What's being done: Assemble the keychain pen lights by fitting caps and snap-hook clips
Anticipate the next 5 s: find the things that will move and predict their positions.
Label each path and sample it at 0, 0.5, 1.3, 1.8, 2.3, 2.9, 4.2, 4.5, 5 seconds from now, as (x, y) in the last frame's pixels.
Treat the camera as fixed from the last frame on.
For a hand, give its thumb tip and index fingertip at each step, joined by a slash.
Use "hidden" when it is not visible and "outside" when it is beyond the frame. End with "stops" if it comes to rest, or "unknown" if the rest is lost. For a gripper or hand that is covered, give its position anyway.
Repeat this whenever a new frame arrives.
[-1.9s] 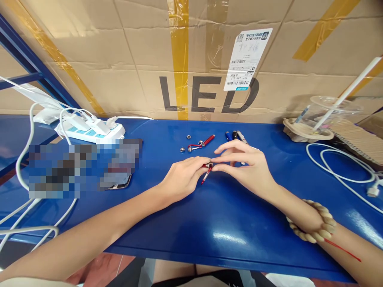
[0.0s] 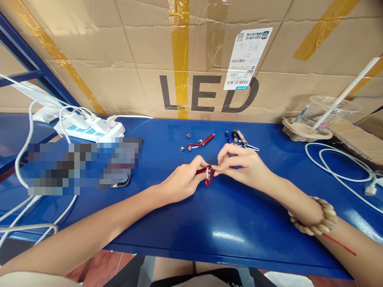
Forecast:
red pen light body: (201, 171) (201, 172) (200, 167) (204, 161) (202, 162) (200, 158) (194, 163) (192, 160) (194, 164)
red snap-hook clip with end cap: (209, 176) (206, 169) (218, 176) (227, 182) (227, 182) (224, 174) (211, 162) (212, 159) (213, 156)
left hand: (208, 173)/(208, 172) (207, 173)/(208, 163) (209, 169)/(206, 165) (206, 159)/(207, 148) (198, 159)/(201, 143) (203, 152)/(205, 148) (208, 162)/(208, 158) (209, 158)/(204, 157) (212, 164)/(210, 155)
right hand: (215, 169)/(217, 175) (210, 171)/(218, 176) (207, 163)/(210, 159) (212, 157)/(204, 157) (211, 163)/(212, 161) (214, 174)/(212, 168) (209, 168)/(202, 159) (211, 160)/(205, 159) (218, 149)/(206, 151)

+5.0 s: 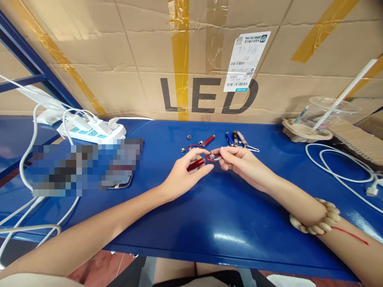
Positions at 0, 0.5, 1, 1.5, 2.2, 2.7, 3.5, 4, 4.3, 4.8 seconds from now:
red snap-hook clip with end cap: (214, 157) (212, 155) (211, 157) (210, 156) (211, 156) (210, 156) (213, 157) (213, 160) (209, 162) (212, 172)
left hand: (213, 165)/(210, 156) (209, 163)/(208, 159) (210, 162)/(210, 161) (206, 157)/(205, 163) (206, 155)/(203, 161) (205, 156)/(203, 169) (213, 167)/(214, 169) (210, 169)/(214, 167) (208, 165)/(212, 167) (208, 168)/(211, 171)
right hand: (218, 150)/(206, 153) (216, 153)/(212, 157) (214, 156)/(209, 154) (210, 167)/(206, 159) (212, 160)/(206, 155) (213, 159)/(207, 149) (215, 164)/(210, 163) (213, 169)/(213, 166) (212, 167)/(211, 163) (217, 167)/(214, 171)

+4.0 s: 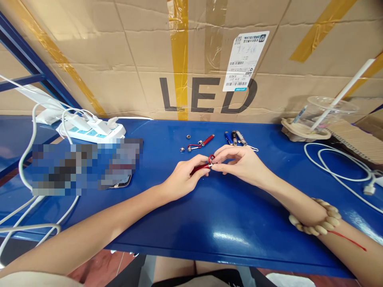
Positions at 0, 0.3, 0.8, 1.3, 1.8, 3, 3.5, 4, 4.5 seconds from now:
red pen light body: (199, 168) (199, 165) (200, 166) (201, 171) (199, 169) (197, 164) (201, 165) (205, 162) (213, 164)
red snap-hook clip with end cap: (211, 159) (208, 162) (211, 171) (210, 175) (207, 175) (207, 168) (213, 172) (214, 167) hidden
left hand: (209, 169)/(212, 166) (207, 165)/(211, 166) (206, 168)/(209, 170) (208, 172)/(203, 175) (205, 171)/(206, 172) (205, 165)/(210, 162) (208, 167)/(211, 156) (205, 161)/(209, 163) (196, 156)/(197, 148)
right hand: (212, 168)/(211, 166) (210, 166)/(210, 163) (216, 166)/(213, 171) (212, 169)/(215, 175) (207, 168)/(217, 175) (212, 155)/(208, 152) (209, 160)/(199, 152) (211, 158)/(201, 155) (206, 166)/(202, 166)

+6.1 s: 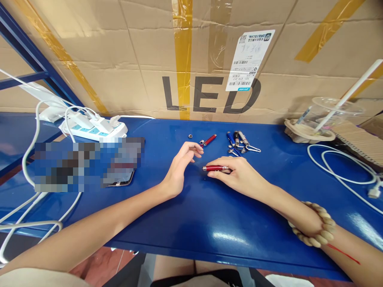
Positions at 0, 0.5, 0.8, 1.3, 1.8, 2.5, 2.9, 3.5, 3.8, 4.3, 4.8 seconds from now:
red pen light body: (215, 168) (213, 169) (213, 168) (209, 165) (198, 153) (196, 156) (201, 165) (201, 165) (200, 165) (202, 168) (201, 169)
red snap-hook clip with end cap: hidden hidden hidden (218, 174) (218, 174) (216, 160) (215, 162) (213, 176) (211, 173) (214, 169) (210, 174)
left hand: (192, 149)/(201, 152) (189, 147)/(199, 151) (205, 156)/(206, 158) (211, 166)/(215, 166) (203, 158)/(199, 153) (203, 155)/(202, 158) (212, 166)/(214, 166) (210, 166)/(215, 166) (211, 164)/(215, 166) (209, 169)/(209, 172) (206, 168)/(205, 176)
right hand: (207, 172)/(202, 171) (206, 173)/(200, 171) (207, 172)/(200, 167) (209, 174)/(203, 154) (213, 159)/(209, 149) (215, 157)/(214, 158) (215, 163)/(214, 162) (212, 166)/(214, 160) (217, 165)/(213, 163) (218, 166)/(219, 174) (209, 168)/(217, 175)

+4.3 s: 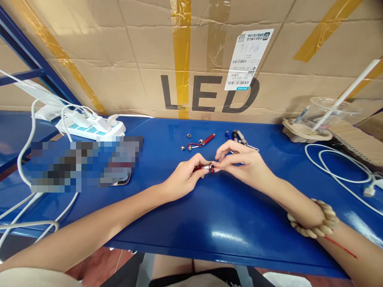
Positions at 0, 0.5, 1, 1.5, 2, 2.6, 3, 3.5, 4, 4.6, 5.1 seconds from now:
left hand: (208, 168)/(207, 171) (205, 167)/(204, 175) (203, 164)/(210, 162) (204, 164)/(211, 162) (211, 171)/(212, 172) (207, 170)/(205, 176) (206, 168)/(211, 168) (207, 164)/(211, 163) (206, 164)/(211, 165) (208, 169)/(212, 168) (207, 167)/(204, 168)
right hand: (216, 165)/(217, 173) (208, 167)/(215, 174) (208, 165)/(213, 170) (215, 164)/(212, 161) (217, 169)/(219, 175) (207, 170)/(220, 177) (206, 165)/(214, 175) (211, 165)/(213, 163) (212, 164)/(213, 166) (209, 168)/(212, 165) (210, 164)/(212, 165)

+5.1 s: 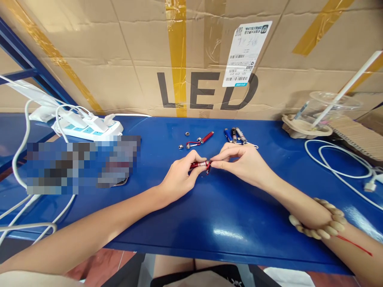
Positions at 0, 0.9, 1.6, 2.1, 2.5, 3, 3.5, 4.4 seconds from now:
red snap-hook clip with end cap: (208, 167) (206, 174) (204, 168) (209, 181) (201, 164) (204, 169) (205, 166) (204, 160)
left hand: (205, 166)/(202, 166) (202, 167)/(208, 165) (199, 165)/(206, 161) (206, 170)/(214, 170) (195, 163)/(207, 155) (204, 168)/(209, 167) (209, 169)/(211, 171) (205, 163)/(208, 163)
right hand: (208, 163)/(210, 163) (203, 167)/(213, 173) (206, 158)/(209, 159) (209, 164)/(200, 141) (212, 159)/(205, 154) (215, 165)/(210, 167) (213, 167)/(212, 172) (211, 162)/(210, 162)

